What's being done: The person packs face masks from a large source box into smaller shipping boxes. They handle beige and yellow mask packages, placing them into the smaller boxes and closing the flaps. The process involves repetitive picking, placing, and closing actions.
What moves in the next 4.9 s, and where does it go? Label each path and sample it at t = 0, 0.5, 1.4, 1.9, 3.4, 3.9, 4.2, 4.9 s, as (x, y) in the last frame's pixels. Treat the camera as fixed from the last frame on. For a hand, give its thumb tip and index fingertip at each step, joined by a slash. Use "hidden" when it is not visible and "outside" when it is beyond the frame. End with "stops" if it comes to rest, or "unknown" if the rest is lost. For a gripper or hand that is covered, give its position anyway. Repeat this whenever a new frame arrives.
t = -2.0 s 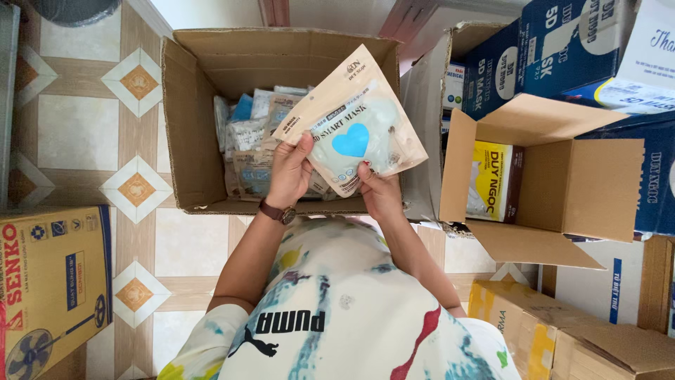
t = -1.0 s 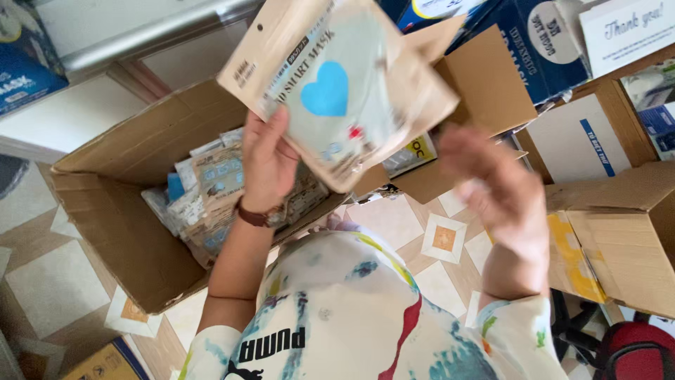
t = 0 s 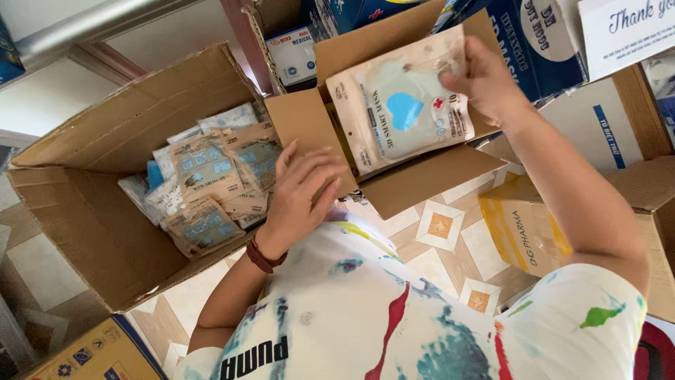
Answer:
beige mask package with blue heart: (401, 102) (383, 115) (376, 106) stops
beige mask package with blue heart: (202, 226) (202, 226) (202, 226) (202, 226) (200, 158) (225, 174) (231, 178) (230, 206)
left hand: (337, 179)/(342, 168) (336, 178)/(341, 170) (279, 143)/(282, 134) (215, 159)/(212, 149) (216, 197)/(212, 188) (170, 161)/(180, 150) (177, 160)/(189, 150) (176, 170)/(190, 163)
right hand: (442, 77)/(442, 50) (408, 92)/(407, 72) (399, 150)/(378, 115) (268, 198)/(255, 188) (251, 132)/(236, 136) (263, 155)/(257, 143) (275, 144)/(265, 142) (277, 182)/(268, 183)

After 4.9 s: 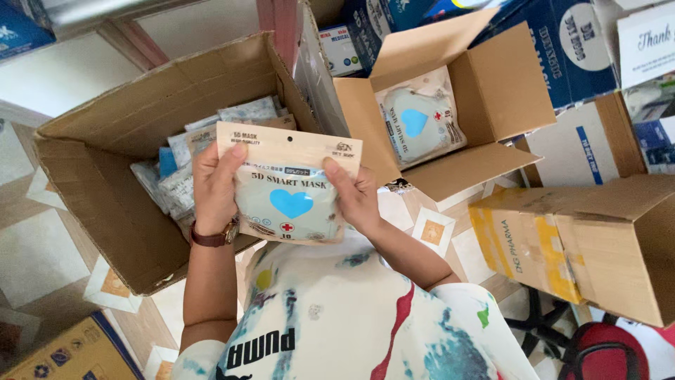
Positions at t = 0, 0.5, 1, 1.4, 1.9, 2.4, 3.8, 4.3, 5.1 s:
beige mask package with blue heart: (289, 186) (379, 146) (450, 105) (464, 86) (419, 110) (406, 106) stops
beige mask package with blue heart: (277, 142) (277, 142) (277, 142) (277, 142) (277, 142) (277, 142) (277, 142) (259, 132) (229, 118)
left hand: (239, 148)/(250, 143) (323, 169)/(334, 119) (378, 115)/(386, 79) (401, 89)/(406, 51) (362, 119)/(366, 104) (359, 123)/(366, 107) (262, 135)/(258, 128) (278, 139)/(272, 140) (234, 145)/(216, 124)
right hand: (333, 167)/(320, 168) (432, 142)/(423, 133) (515, 123)/(516, 96) (501, 86)/(499, 73) (442, 106)/(437, 95) (447, 108)/(445, 92) (297, 184)/(289, 176) (299, 193)/(292, 185) (295, 144)/(292, 133)

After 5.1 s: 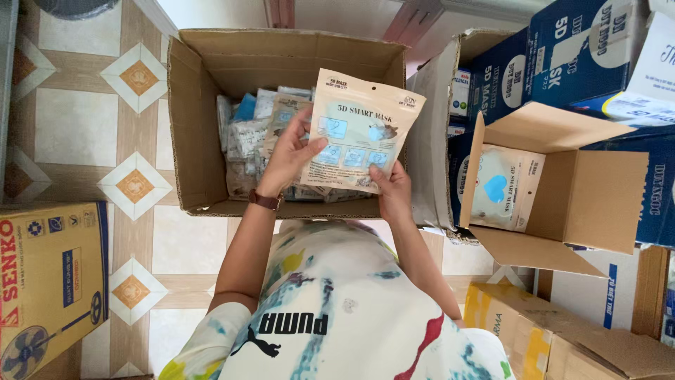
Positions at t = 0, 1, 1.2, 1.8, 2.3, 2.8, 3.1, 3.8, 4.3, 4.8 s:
beige mask package with blue heart: (359, 132) (372, 127) (387, 119) (357, 146) (597, 312) (641, 221) (535, 212) (490, 209) (516, 195) (516, 195)
left hand: (324, 144)/(317, 116) (335, 144)/(334, 130) (334, 158)/(323, 111) (304, 170)/(316, 138) (390, 201)/(416, 164) (450, 205)/(467, 172) (423, 195)/(439, 182) (411, 188)/(425, 179) (425, 187)/(439, 181) (322, 75)/(324, 65)
right hand: (372, 167)/(373, 156) (380, 169)/(376, 163) (382, 165)/(382, 153) (345, 226)/(350, 198) (542, 249)/(619, 202) (617, 220)/(620, 200) (538, 195)/(533, 168) (488, 180)/(486, 157) (485, 220)/(474, 193) (420, 260)/(425, 235)

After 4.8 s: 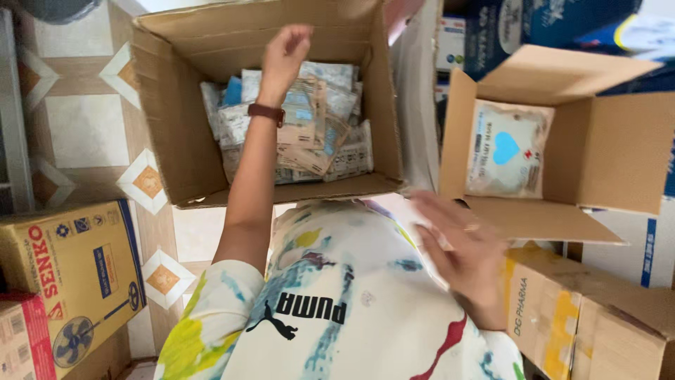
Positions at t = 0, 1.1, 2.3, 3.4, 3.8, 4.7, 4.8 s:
beige mask package with blue heart: (298, 111) (290, 102) (289, 101) (318, 113) (326, 119) (395, 121) (443, 147)
left hand: (311, 42)/(313, 30) (324, 120)/(313, 100) (307, 138)/(303, 119) (290, 84)/(296, 69) (292, 86)/(295, 82) (338, 101)/(352, 83) (385, 105)/(402, 91)
right hand: (417, 226)/(419, 199) (365, 164)/(361, 161) (354, 167)/(350, 160) (360, 127)/(357, 112) (374, 133)/(370, 121) (532, 255)/(586, 223) (584, 254)/(652, 235)

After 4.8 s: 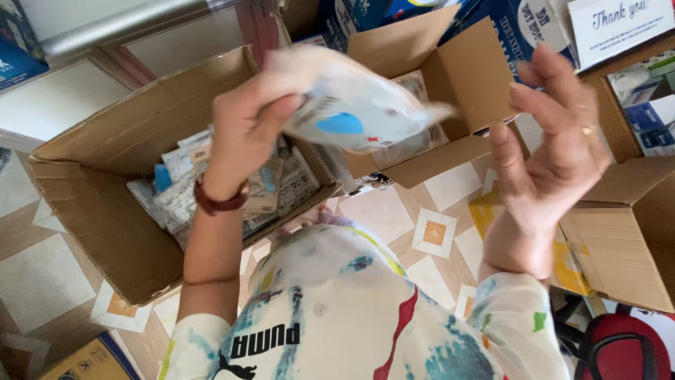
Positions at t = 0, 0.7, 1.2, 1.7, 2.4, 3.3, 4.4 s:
beige mask package with blue heart: (348, 106) (452, 86) (408, 109) (396, 117) (393, 126) (444, 105) (444, 105)
beige mask package with blue heart: (258, 185) (258, 185) (258, 185) (258, 185) (258, 185) (258, 185) (217, 120)
left hand: (296, 99)/(303, 83) (357, 91)/(360, 65) (330, 138)/(331, 126) (331, 132)/(330, 121) (328, 137)/(329, 124) (236, 177)/(205, 177) (239, 163)/(216, 138)
right hand: (473, 127)/(497, 90) (510, 90)/(504, 92) (456, 131)/(442, 116) (447, 126)/(440, 108) (423, 156)/(394, 153) (313, 177)/(305, 175) (296, 150)/(292, 148)

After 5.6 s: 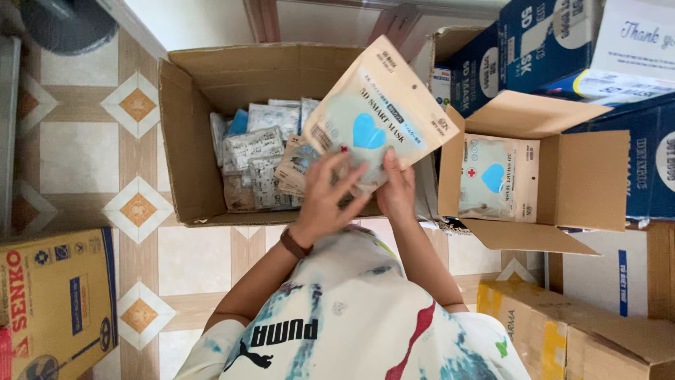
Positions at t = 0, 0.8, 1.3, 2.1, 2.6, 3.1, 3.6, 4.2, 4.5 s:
beige mask package with blue heart: (378, 114) (460, 149) (595, 170) (493, 192) (496, 192) (509, 180) stops
beige mask package with blue heart: (297, 167) (297, 167) (297, 167) (297, 167) (297, 167) (297, 167) (297, 167) (319, 166) (317, 154)
left hand: (363, 191)/(361, 161) (378, 143)/(373, 119) (479, 209)/(491, 172) (442, 192)/(449, 183) (436, 185)/(442, 178) (372, 124)/(377, 118) (307, 162)/(303, 147) (305, 170)/(289, 163) (313, 153)/(305, 152)
right hand: (391, 157)/(383, 144) (501, 264)/(522, 211) (631, 201)/(633, 192) (510, 160)/(499, 148) (529, 177)/(503, 159) (502, 212)/(492, 187) (372, 222)/(368, 207) (361, 205)/(359, 199) (357, 206)/(355, 197)

